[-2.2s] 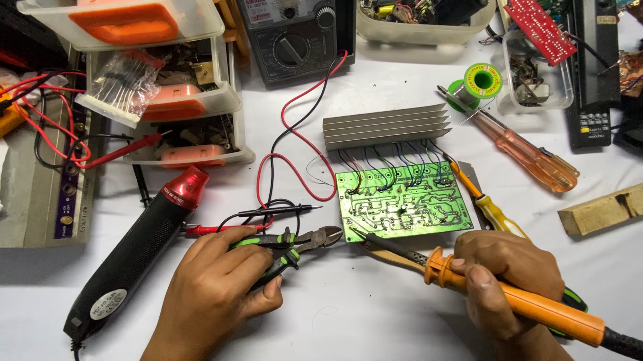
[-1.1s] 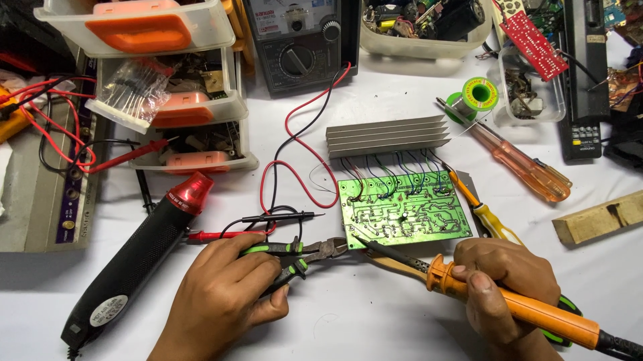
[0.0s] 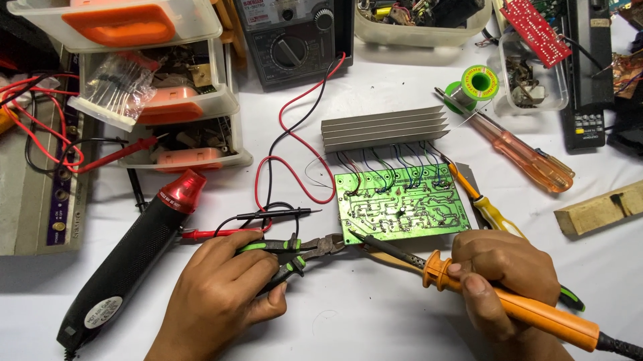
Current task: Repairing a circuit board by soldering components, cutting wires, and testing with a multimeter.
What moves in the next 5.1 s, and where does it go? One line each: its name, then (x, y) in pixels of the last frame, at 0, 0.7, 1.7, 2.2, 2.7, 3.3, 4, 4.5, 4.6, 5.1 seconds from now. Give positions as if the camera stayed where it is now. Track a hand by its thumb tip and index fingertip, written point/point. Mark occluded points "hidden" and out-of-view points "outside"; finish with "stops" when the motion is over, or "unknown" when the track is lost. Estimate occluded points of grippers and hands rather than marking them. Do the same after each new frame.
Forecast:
orange soldering iron: (492, 297) (494, 298) (494, 282) (494, 277) (496, 250) (497, 253) (497, 262) stops
green and black wire cutters: (293, 255) (294, 255) (295, 254) (296, 255) (296, 255) (295, 255) (296, 255) (280, 253) (282, 245) (292, 234)
left hand: (279, 277)/(265, 278) (279, 275)/(266, 275) (282, 275)/(269, 275) (282, 277)/(267, 277) (284, 274)/(270, 275) (283, 275)/(268, 276) (282, 276)/(269, 275) (266, 275)/(258, 266) (265, 268)/(255, 262) (271, 254)/(255, 255)
right hand: (469, 274)/(465, 282) (461, 279)/(459, 278) (468, 260)/(465, 266) (470, 257)/(460, 256) (478, 230)/(467, 239) (479, 235)/(468, 244) (480, 246)/(474, 252) (480, 246)/(473, 252) (479, 245)/(474, 253) (477, 247)/(469, 253)

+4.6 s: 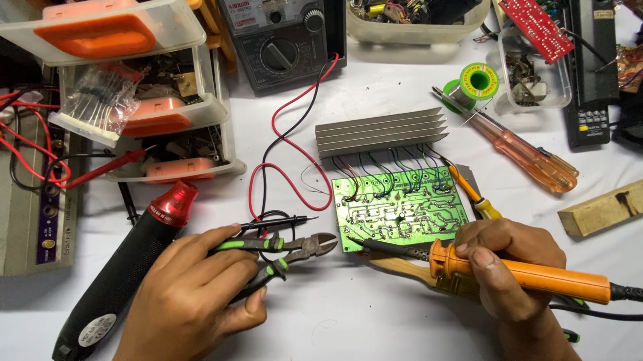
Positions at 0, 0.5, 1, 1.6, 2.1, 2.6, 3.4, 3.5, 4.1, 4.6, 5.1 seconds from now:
green and black wire cutters: (275, 256) (285, 245) (283, 243) (286, 245) stops
left hand: (259, 280)/(248, 275) (264, 266)/(248, 268) (261, 266)/(247, 265) (264, 266)/(249, 268) (266, 266)/(254, 267) (267, 264)/(255, 268) (268, 267)/(255, 270) (267, 266)/(255, 270) (275, 269)/(260, 270) stops

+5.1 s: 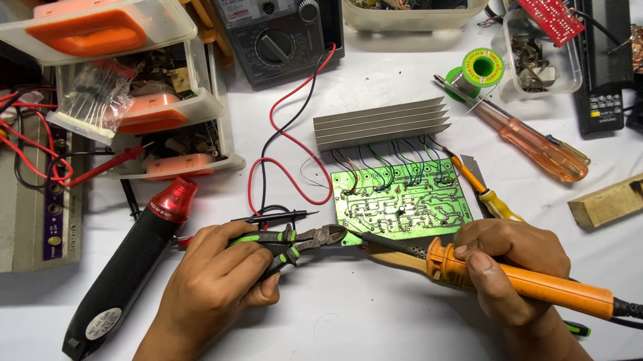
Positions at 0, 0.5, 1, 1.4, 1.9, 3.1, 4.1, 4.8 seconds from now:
orange soldering iron: (497, 275) (498, 280) (497, 279) (499, 279) (500, 279) (494, 288) (490, 285) (496, 283)
right hand: (475, 253)/(472, 260) (479, 259)/(471, 262) (477, 256)/(471, 263) (479, 258)/(472, 262) (480, 256)/(475, 261) (477, 268)/(472, 269) (470, 259)/(469, 266) (477, 260)/(472, 260)

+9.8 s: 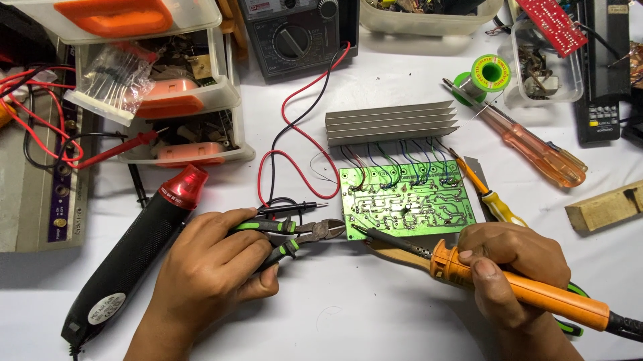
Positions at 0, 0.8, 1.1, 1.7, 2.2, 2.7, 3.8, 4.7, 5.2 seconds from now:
right hand: (480, 258)/(477, 265) (479, 259)/(477, 270) (481, 259)/(478, 267) (475, 265)/(480, 280) (477, 264)/(476, 272) (482, 254)/(475, 259) (480, 250)/(469, 250) (480, 250)/(473, 255) (482, 252)/(473, 256)

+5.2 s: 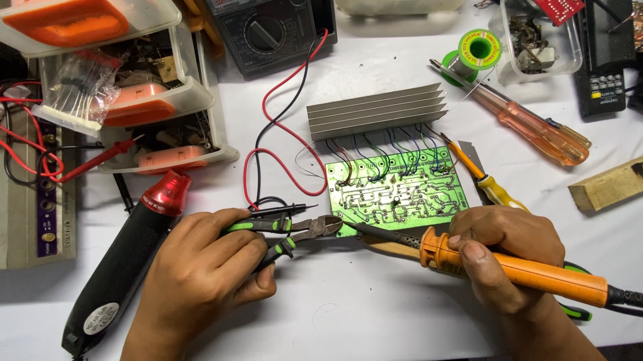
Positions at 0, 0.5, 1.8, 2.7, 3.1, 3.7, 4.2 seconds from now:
orange soldering iron: (492, 265) (492, 266) (502, 263) (613, 268) (615, 268) (612, 260) (613, 266)
green and black wire cutters: (283, 236) (283, 239) (286, 239) (282, 194) (289, 224) (240, 275) outside
green circuit board: (396, 192) (396, 192) (402, 190) (427, 180) (412, 196) stops
left hand: (267, 250)/(251, 258) (273, 257)/(254, 261) (275, 262)/(256, 261) (249, 213)/(232, 215) (267, 248)/(247, 247) (225, 327)/(222, 304) outside
right hand: (472, 243)/(465, 248) (471, 244)/(465, 248) (481, 239)/(473, 244) outside/(625, 262) outside/(624, 252) outside/(617, 257) outside/(618, 251)

